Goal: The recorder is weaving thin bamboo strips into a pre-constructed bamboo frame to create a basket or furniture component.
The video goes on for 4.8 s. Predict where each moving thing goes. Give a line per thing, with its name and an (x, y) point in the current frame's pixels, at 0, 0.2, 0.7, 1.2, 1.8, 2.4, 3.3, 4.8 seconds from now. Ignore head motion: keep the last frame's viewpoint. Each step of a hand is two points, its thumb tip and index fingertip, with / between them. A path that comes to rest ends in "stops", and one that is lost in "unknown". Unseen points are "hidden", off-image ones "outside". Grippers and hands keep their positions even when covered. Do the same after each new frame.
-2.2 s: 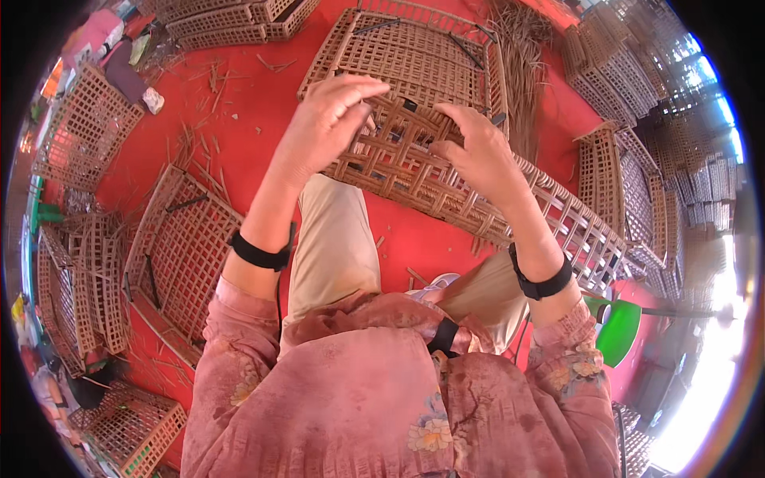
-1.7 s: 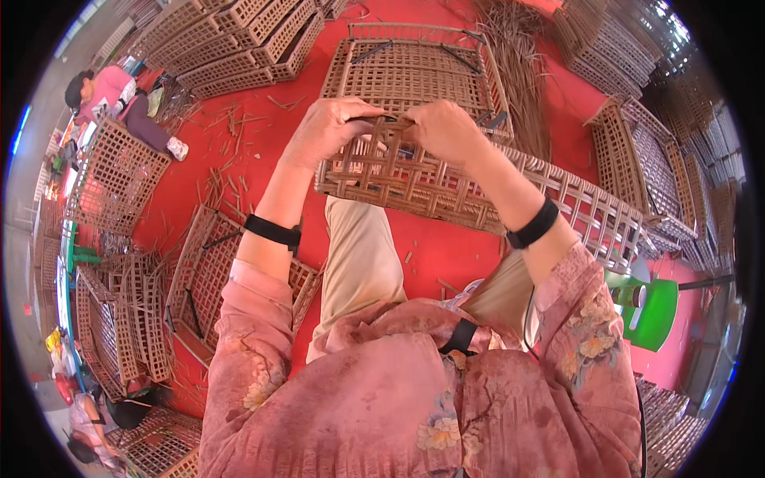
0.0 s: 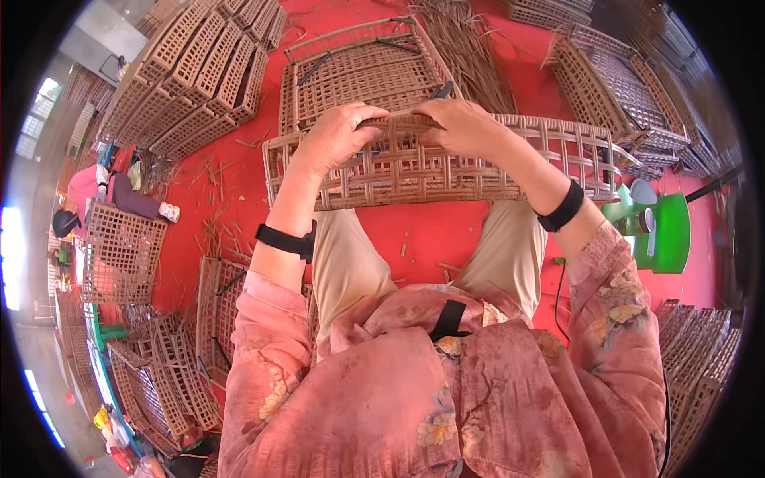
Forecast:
woven lattice basket with loose strip ends: (436, 161) (441, 160) (442, 159) (450, 159) (460, 157) (470, 157) (493, 161) (428, 153)
left hand: (376, 134)/(387, 113) (383, 133)/(392, 114) (419, 129)/(428, 108) (426, 126)/(439, 109) (478, 131)/(488, 110) (496, 128)/(503, 109) (542, 134)/(543, 115) (541, 141)/(539, 127)
right hand: (425, 138)/(421, 113) (425, 132)/(417, 112) (467, 135)/(458, 108) (460, 122)/(466, 112) (522, 133)/(516, 110) (539, 133)/(535, 109) (588, 139)/(586, 117) (585, 130)/(574, 124)

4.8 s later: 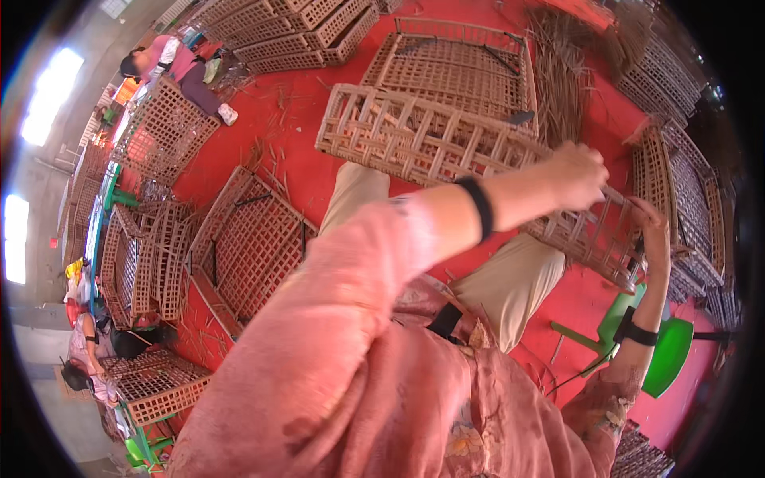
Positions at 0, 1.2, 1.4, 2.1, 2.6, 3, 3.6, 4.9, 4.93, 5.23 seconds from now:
woven lattice basket with loose strip ends: (484, 161) (509, 153) (506, 147) (466, 132) (356, 141) (340, 149) (288, 133) (243, 219) stops
left hand: (590, 198)/(593, 186) (465, 194)/(473, 178) (474, 194)/(482, 175) (354, 172)/(347, 147) (270, 239)/(261, 232) (264, 231)/(260, 236) (307, 266)/(305, 257) (478, 121)/(474, 106) (492, 120)/(486, 105) (530, 123)/(519, 111)
right hand: (635, 211)/(628, 202) (562, 239)/(576, 231) (628, 283)/(628, 277) (623, 210)/(635, 188) (206, 237)/(198, 187) (146, 131)/(182, 124) (129, 287)/(132, 260) (529, 263)/(555, 242) (529, 264)/(556, 244) (531, 268)/(557, 248)

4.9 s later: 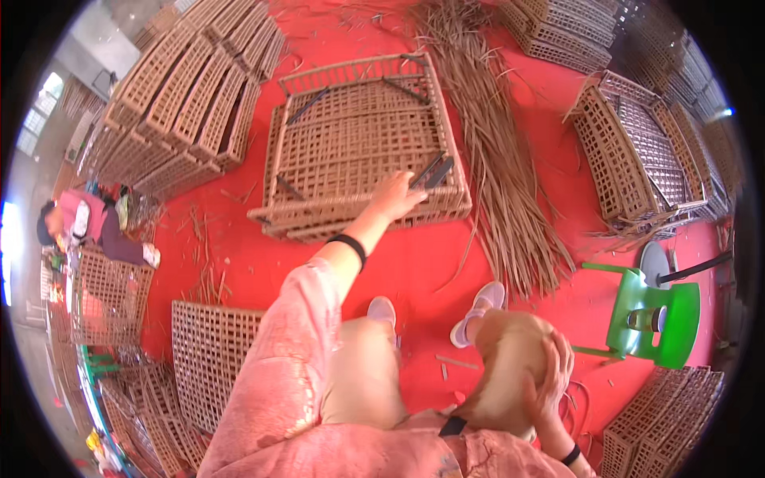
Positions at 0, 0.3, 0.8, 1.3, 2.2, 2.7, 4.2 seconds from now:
basket frame with an unwoven slatted side: (359, 140) (356, 145) (346, 172) (318, 209) (343, 322) (356, 240) (351, 218)
left hand: (424, 195)/(410, 175) (465, 165)/(447, 155) (407, 242)/(399, 235) (225, 305)/(194, 299) (155, 379)/(152, 364) (220, 254)/(221, 237) (293, 290)/(249, 200)
right hand: (522, 375)/(545, 343) (524, 377)/(547, 345) (513, 371)/(533, 342) (505, 262)/(527, 231) (590, 293)/(580, 286) (516, 193)/(543, 157) (552, 268)/(548, 271)

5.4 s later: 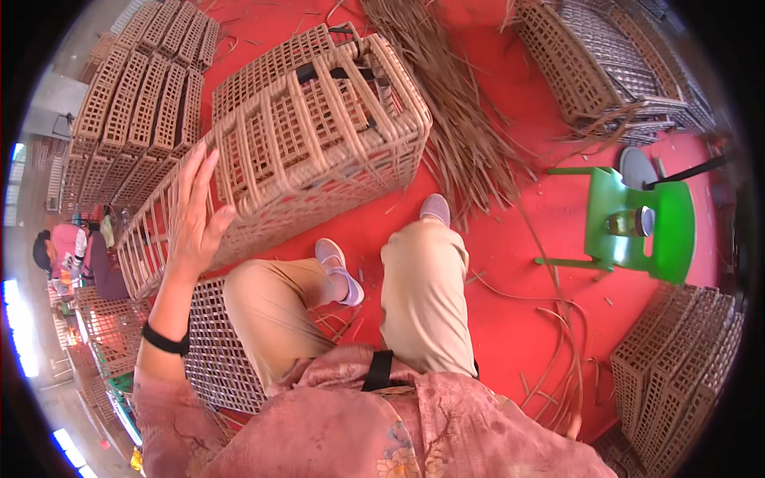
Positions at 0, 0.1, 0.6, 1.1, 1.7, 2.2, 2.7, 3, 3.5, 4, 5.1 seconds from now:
basket frame with an unwoven slatted side: (287, 155) (279, 169) (254, 188) (258, 200) (257, 210) (257, 210) (257, 210) (257, 210) (257, 210) (256, 206) (257, 242)
small bunch of thin bamboo strips: (556, 293) (566, 335) (496, 291) (370, 305) (363, 313) (374, 301) (390, 320) (364, 397) (507, 330) (555, 355) (420, 272)
left hand: (233, 205)/(211, 150) (237, 204)/(214, 152) (244, 215)/(226, 175) (240, 229)/(225, 200) (356, 382)/(331, 329) (342, 366)/(351, 358) (330, 362)/(342, 362) (330, 400)/(336, 399) (349, 232)/(347, 207) (377, 203)/(384, 163) (345, 300)/(354, 282)
right hand: (527, 358)/(525, 360) (507, 385)/(504, 387) (513, 269)/(507, 264) (368, 298)/(360, 303) (344, 310)/(330, 321) (343, 314)/(334, 326) (365, 363)/(379, 336) (376, 401)/(374, 379) (504, 384)/(507, 380) (514, 384)/(517, 382) (437, 282)/(437, 280)

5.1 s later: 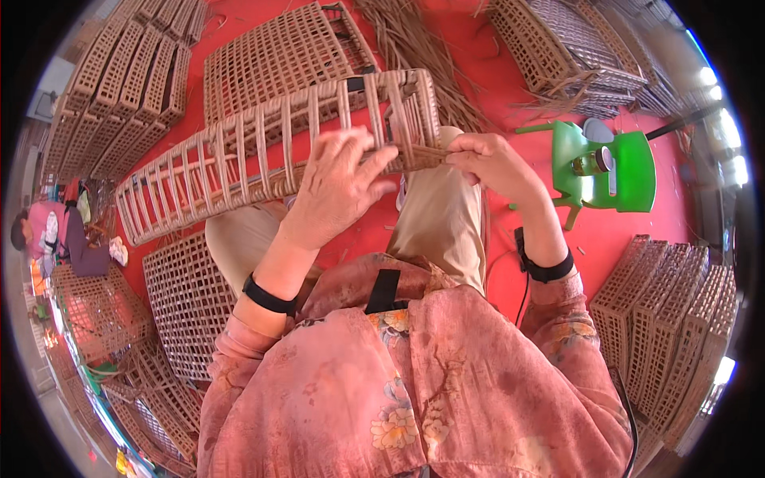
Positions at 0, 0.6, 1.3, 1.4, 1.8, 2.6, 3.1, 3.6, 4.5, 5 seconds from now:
basket frame with an unwoven slatted side: (281, 143) (276, 148) (274, 149) (274, 149) (272, 150) (268, 150) (268, 151) (266, 148) (263, 148) (259, 145)
small bunch of thin bamboo strips: (433, 154) (428, 152) (425, 150) (424, 150) (428, 149) (404, 145) (387, 145) (373, 142) (350, 141) (339, 141)
left hand: (372, 176)/(384, 152) (406, 161)/(392, 148) (397, 161)/(392, 146) (398, 159)/(392, 146) (364, 145)/(360, 140) (340, 152)/(347, 121) (305, 153)/(311, 139) (285, 160)/(284, 126) (261, 164)/(266, 154) (251, 161)/(249, 133)
right hand: (448, 159)/(446, 162) (445, 154)/(446, 160) (447, 145)/(446, 150) (447, 144)/(446, 150) (471, 156)/(470, 161) (452, 145)/(453, 145) (474, 151)/(473, 154) (455, 147)/(460, 148) (466, 142)/(466, 142) (456, 139)/(458, 140)

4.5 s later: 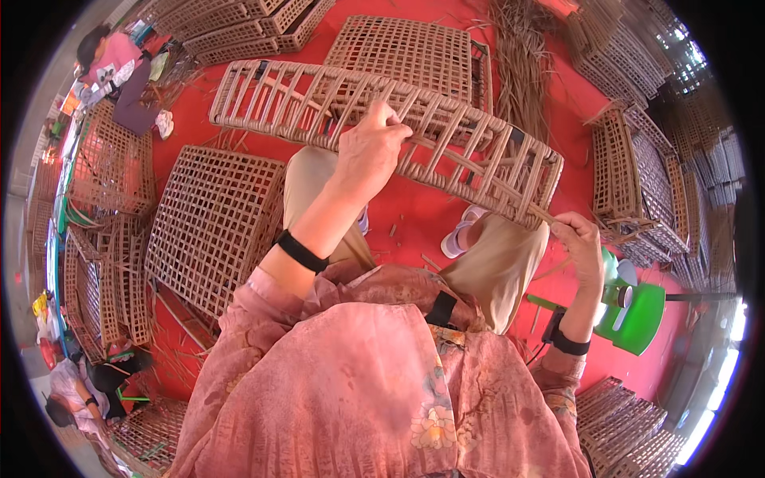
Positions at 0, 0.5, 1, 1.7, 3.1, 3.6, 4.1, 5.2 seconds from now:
basket frame with an unwoven slatted side: (388, 125) (383, 121) (381, 123) (378, 123) (375, 124) (435, 126) (460, 138) (460, 138)
small bunch of thin bamboo strips: (478, 171) (468, 164) (459, 164) (461, 167) (447, 151) (514, 154) (410, 127) (483, 224)
left hand: (397, 138)/(407, 133) (389, 130)/(400, 106) (364, 124)/(368, 116) (367, 151)/(370, 127) (346, 107)/(355, 97) (448, 122)/(453, 113) (203, 102)/(202, 97) (443, 145)/(455, 143)
right hand: (553, 225)/(551, 225) (547, 219)/(547, 220) (565, 219)/(562, 223) (562, 220)/(560, 222) (550, 177)/(548, 175) (609, 179)/(606, 180) (570, 137)/(585, 115) (487, 314)/(494, 277)

